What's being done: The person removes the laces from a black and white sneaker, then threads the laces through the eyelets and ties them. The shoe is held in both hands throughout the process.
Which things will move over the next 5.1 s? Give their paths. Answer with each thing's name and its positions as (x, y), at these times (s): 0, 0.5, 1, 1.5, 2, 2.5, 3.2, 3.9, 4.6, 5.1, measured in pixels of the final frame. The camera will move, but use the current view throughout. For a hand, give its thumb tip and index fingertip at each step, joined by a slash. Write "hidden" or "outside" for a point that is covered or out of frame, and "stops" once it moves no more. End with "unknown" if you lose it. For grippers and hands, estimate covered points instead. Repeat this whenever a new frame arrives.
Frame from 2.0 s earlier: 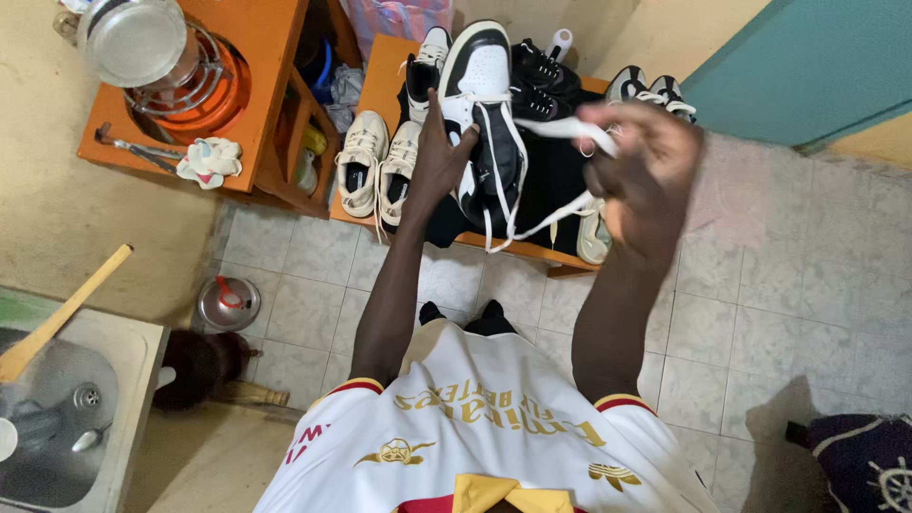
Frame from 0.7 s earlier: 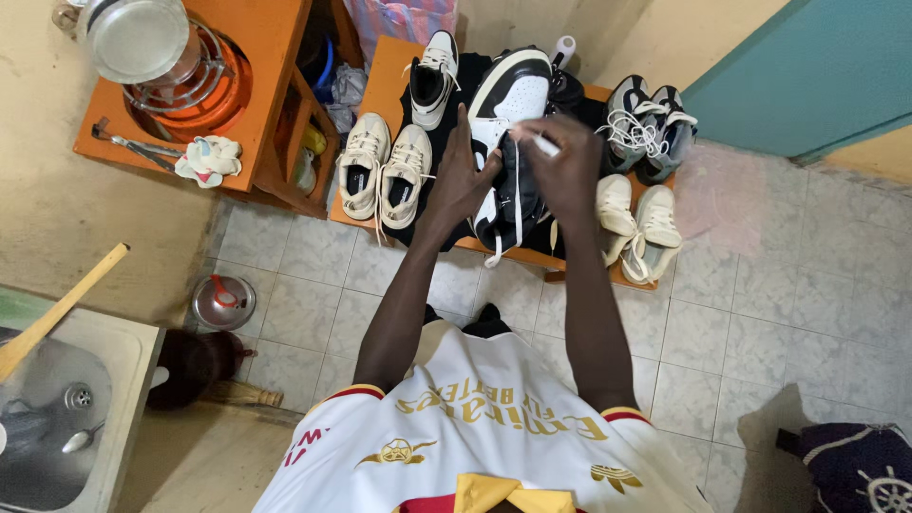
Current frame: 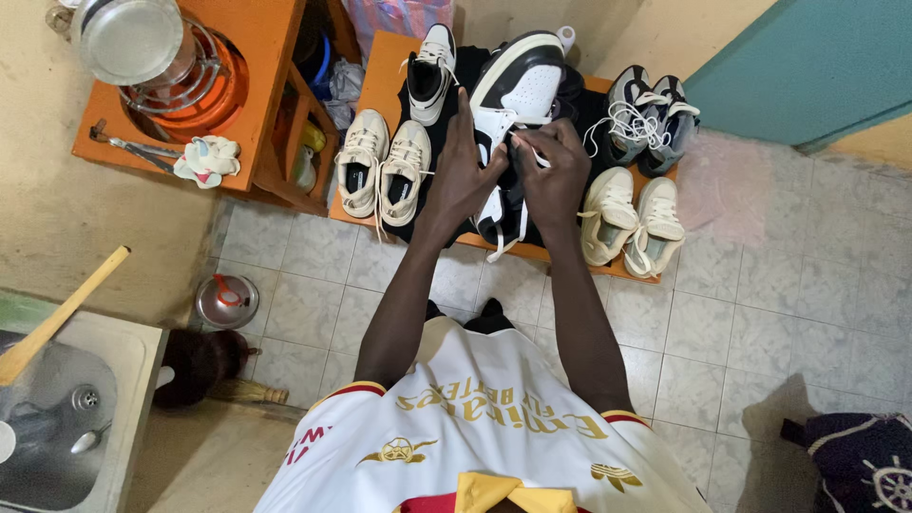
black and white high-top sneaker: (509, 125) (513, 125) (515, 133) (527, 138) (532, 149) (529, 152) (515, 124) (508, 125) (457, 106) (448, 108)
white shoelace: (522, 151) (524, 151) (522, 149) (511, 145) (428, 204) (407, 248) (485, 139) (543, 122) (633, 176) (625, 188)
left hand: (505, 153)/(455, 86) (509, 155)/(461, 85) (513, 160)/(470, 87) (525, 171)/(482, 97) (522, 158)/(488, 120) (523, 158)/(486, 122) (508, 141)/(472, 101) (489, 124)/(470, 82) (444, 106)/(412, 79) (434, 117)/(405, 95)
right hand: (516, 142)/(519, 129) (515, 145)/(519, 133) (522, 145)/(526, 135) (514, 140)/(511, 123) (268, 350)/(268, 332) (241, 492)/(208, 483) (495, 173)/(506, 160) (606, 130)/(597, 160) (899, 298)/(846, 322) outside

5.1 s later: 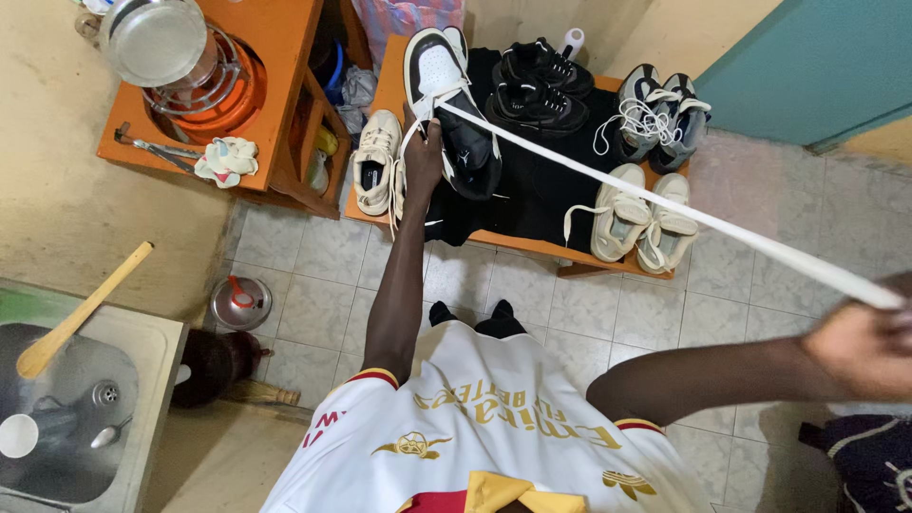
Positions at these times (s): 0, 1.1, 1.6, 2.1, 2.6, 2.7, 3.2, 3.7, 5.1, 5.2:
black and white high-top sneaker: (450, 114) (484, 112) (505, 120) (497, 170) (500, 176) (499, 175) (538, 190) (563, 222) stops
white shoelace: (627, 190) (484, 134) (500, 148) (477, 204) (481, 214) (480, 215) (453, 248) (435, 284) stops
left hand: (436, 123)/(408, 102) (498, 153)/(440, 111) (513, 166)/(460, 119) (495, 207)/(441, 174) (499, 210)/(443, 177) (502, 211)/(455, 179) (508, 260)/(475, 181) (502, 292)/(510, 246) (498, 280)/(508, 249) (499, 282)/(511, 248)
right hand: outside (521, 123)/(527, 125) (537, 132)/(545, 136) (515, 180)/(520, 184) (520, 184)/(526, 185) (519, 184)/(525, 184) (545, 187)/(549, 193) (558, 254)/(568, 271) (557, 257)/(562, 267) (558, 254)/(560, 270)

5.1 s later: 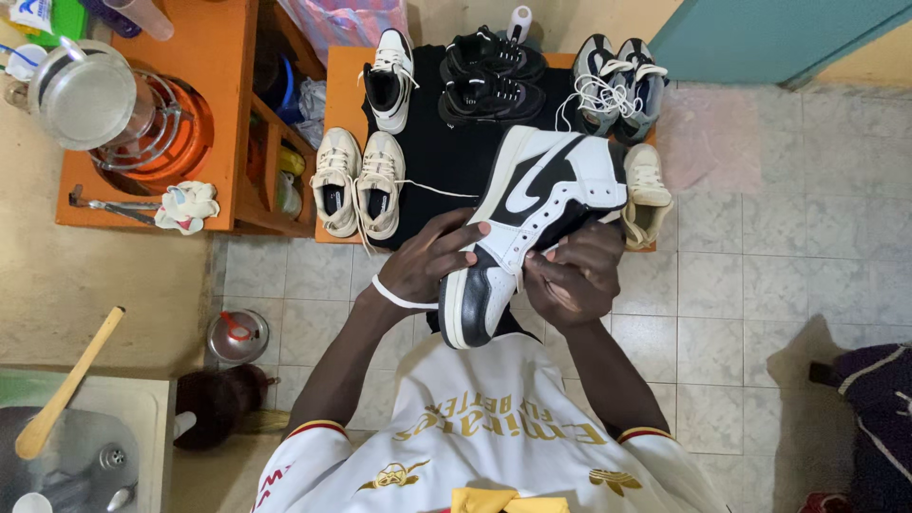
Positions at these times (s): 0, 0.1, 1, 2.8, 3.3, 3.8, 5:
black and white high-top sneaker: (530, 218) (531, 221) (531, 227) (426, 248) (435, 238) (459, 211) (488, 206)
white shoelace: (406, 302) (407, 303) (411, 307) hidden (542, 211) (467, 182) (492, 173)
left hand: (473, 281)/(474, 254) (474, 283)/(476, 253) (472, 300)/(484, 253) (363, 224)/(416, 166) (370, 207)/(434, 159) (399, 176)/(436, 157) (448, 190)/(471, 181)
right hand: (525, 255)/(530, 267) (526, 252)/(528, 269) (538, 249)/(534, 236) unknown

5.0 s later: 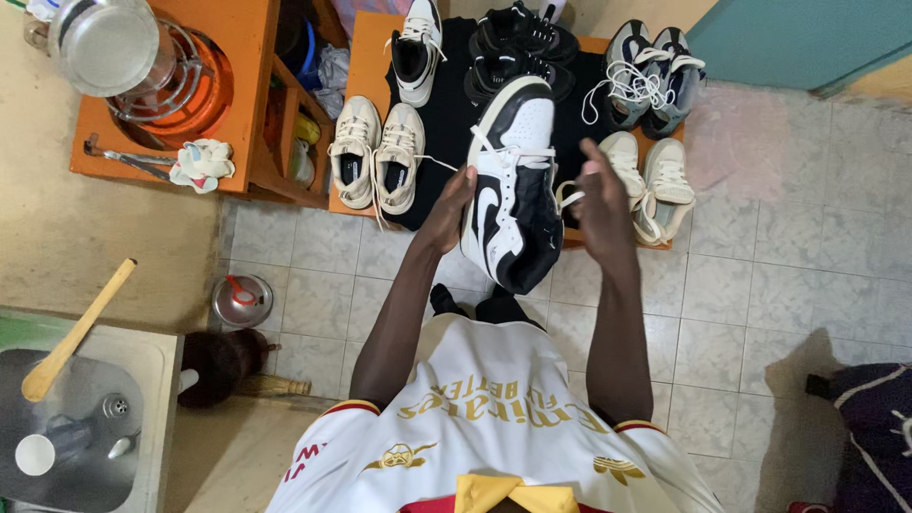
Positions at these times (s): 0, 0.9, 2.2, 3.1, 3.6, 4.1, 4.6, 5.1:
black and white high-top sneaker: (510, 188) (511, 186) (520, 192) (523, 193) (526, 181) (516, 166) (522, 155) (516, 145)
white shoelace: (520, 154) (526, 163) (526, 172) (525, 175) (526, 168) (523, 157) (451, 244) (433, 233)
left hand: (472, 168)/(495, 161) (470, 168)/(489, 152) (482, 172)/(497, 151) (487, 173)/(503, 151) (498, 178)/(501, 145) (487, 171)/(490, 141) (480, 148)/(490, 128) (477, 134)/(496, 121)
right hand: (589, 164)/(582, 143) (547, 174)/(553, 168) (530, 194)/(534, 187) (528, 199)/(530, 188) (527, 191)/(541, 187) (517, 197)/(523, 196) (364, 416)/(365, 408) (321, 400)/(322, 380)

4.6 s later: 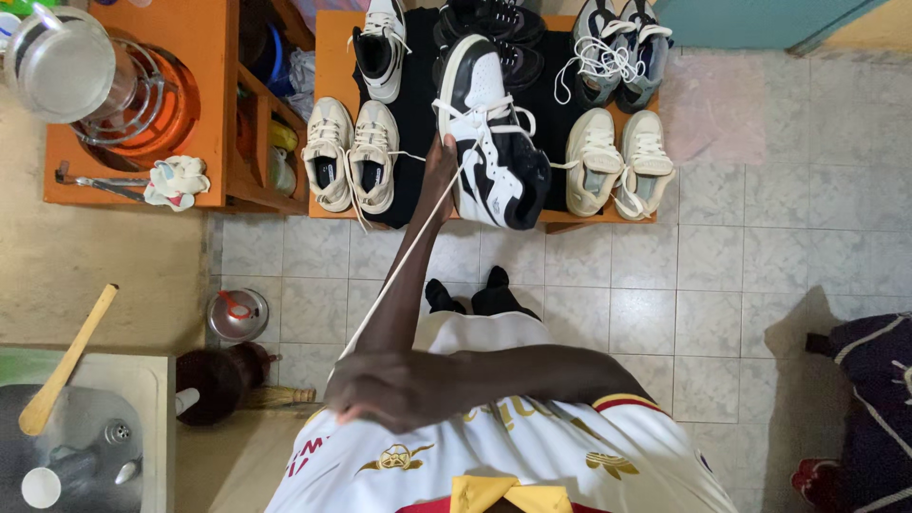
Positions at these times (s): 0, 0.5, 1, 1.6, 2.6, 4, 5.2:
black and white high-top sneaker: (492, 140) (485, 131) (486, 135) (499, 143) (498, 106) (490, 115) (479, 161)
white shoelace: (420, 235) (398, 225) (449, 157) (471, 134) (476, 133) (467, 126) (438, 173)
left hand: (447, 137)/(458, 116) (444, 124)/(463, 109) (444, 133)/(466, 122) (454, 133)/(481, 126) (481, 159)/(437, 105) (464, 161)/(449, 136) (451, 185)/(449, 158)
right hand: (349, 415)/(348, 408) (299, 403)/(300, 384) (480, 151)/(463, 128) (504, 140)/(504, 128) (498, 133)/(501, 142) (474, 177)/(485, 160) (595, 104)/(573, 112)

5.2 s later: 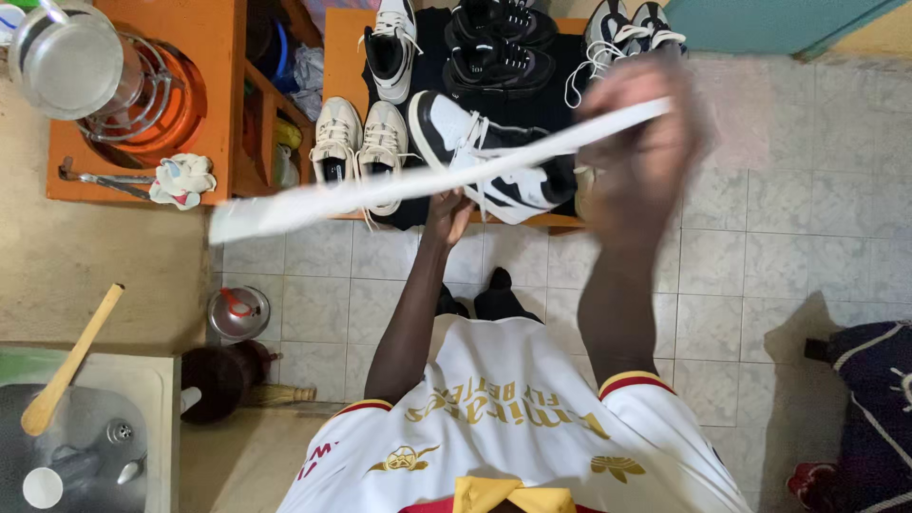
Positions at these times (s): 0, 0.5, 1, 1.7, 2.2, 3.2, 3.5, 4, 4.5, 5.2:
black and white high-top sneaker: (489, 160) (456, 164) (465, 183) (497, 161) (529, 164) (538, 167) (538, 166) (509, 166) (481, 151) (490, 154)
white shoelace: (456, 177) (617, 146) (628, 177) (504, 189) (530, 206) (551, 209) (550, 208) (613, 183) (671, 183) (542, 205)
left hand: (459, 184)/(458, 155) (431, 192)/(425, 157) (446, 213)/(435, 169) (490, 223)/(440, 145) (507, 232)/(466, 191) (498, 218)/(482, 222) (492, 212)/(491, 224) (490, 220)/(468, 206) (461, 198)/(424, 161) (489, 216)/(426, 155)
right hand: (624, 111)/(597, 117) outside outside (514, 172)/(520, 167) (531, 186)/(540, 179) (557, 206)/(563, 198) (549, 214)/(555, 196) (750, 180)/(760, 164) outside (689, 175)/(706, 163)

